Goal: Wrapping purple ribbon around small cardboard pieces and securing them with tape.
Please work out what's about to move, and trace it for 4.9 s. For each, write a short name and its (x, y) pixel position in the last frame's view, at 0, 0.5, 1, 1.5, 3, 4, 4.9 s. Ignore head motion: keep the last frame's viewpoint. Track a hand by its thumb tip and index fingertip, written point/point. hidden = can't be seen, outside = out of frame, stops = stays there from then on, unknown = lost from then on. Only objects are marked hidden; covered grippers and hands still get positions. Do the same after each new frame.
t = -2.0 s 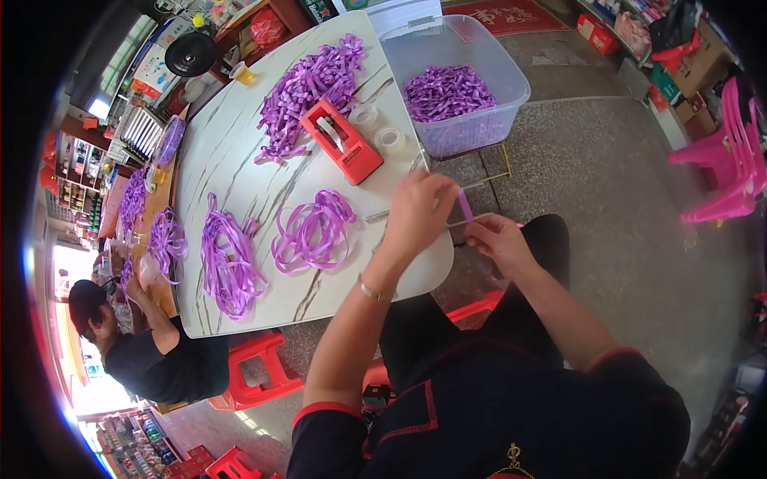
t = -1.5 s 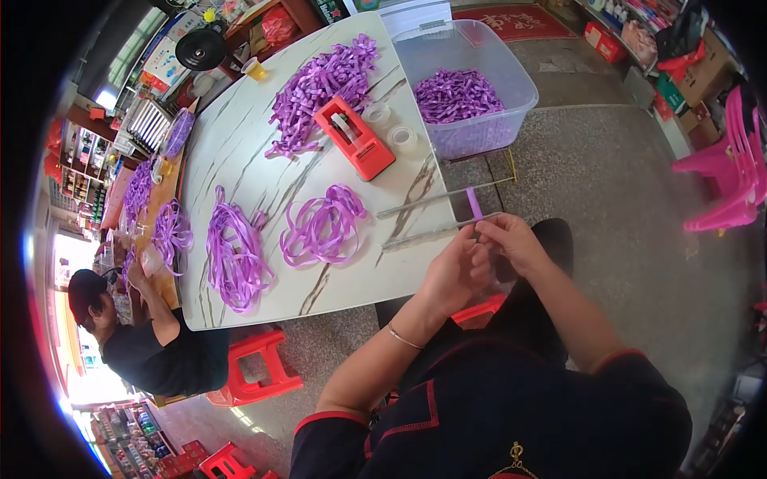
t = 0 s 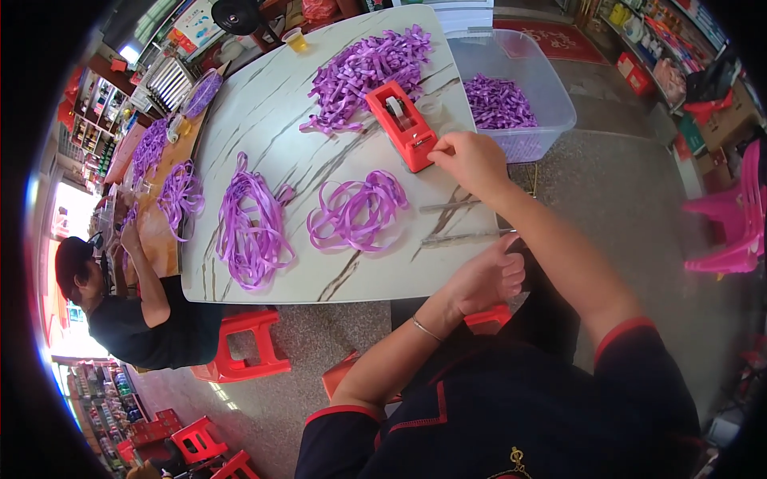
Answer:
right hand: (435, 156)/(442, 154) (512, 209)/(519, 209) (520, 212)/(527, 207) (521, 214)/(542, 200) (522, 208)/(514, 217) (533, 202)/(524, 222) (511, 214)/(497, 213)

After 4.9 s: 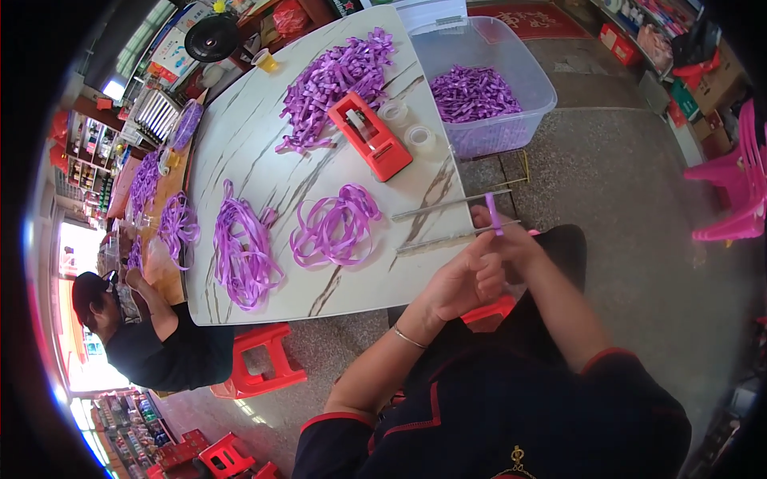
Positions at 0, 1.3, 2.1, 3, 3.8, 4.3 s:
long purple ribbon loop: hidden (327, 201) (340, 108) (582, 133) (565, 286) (557, 256)
small bunch of loose purple ribbons: (336, 228) (336, 228) (336, 228) (286, 241) (325, 276) (325, 276)
left hand: (487, 261)/(504, 231) (326, 196)/(326, 187) (337, 119)/(321, 77) (264, 216)/(271, 216) (559, 247)/(566, 228) (547, 237)/(550, 245)
right hand: (493, 209)/(479, 209) (379, 39)/(379, 28) (363, 105)/(356, 118) (698, 72)/(672, 72) (583, 233)/(581, 252) (593, 220)/(582, 221)

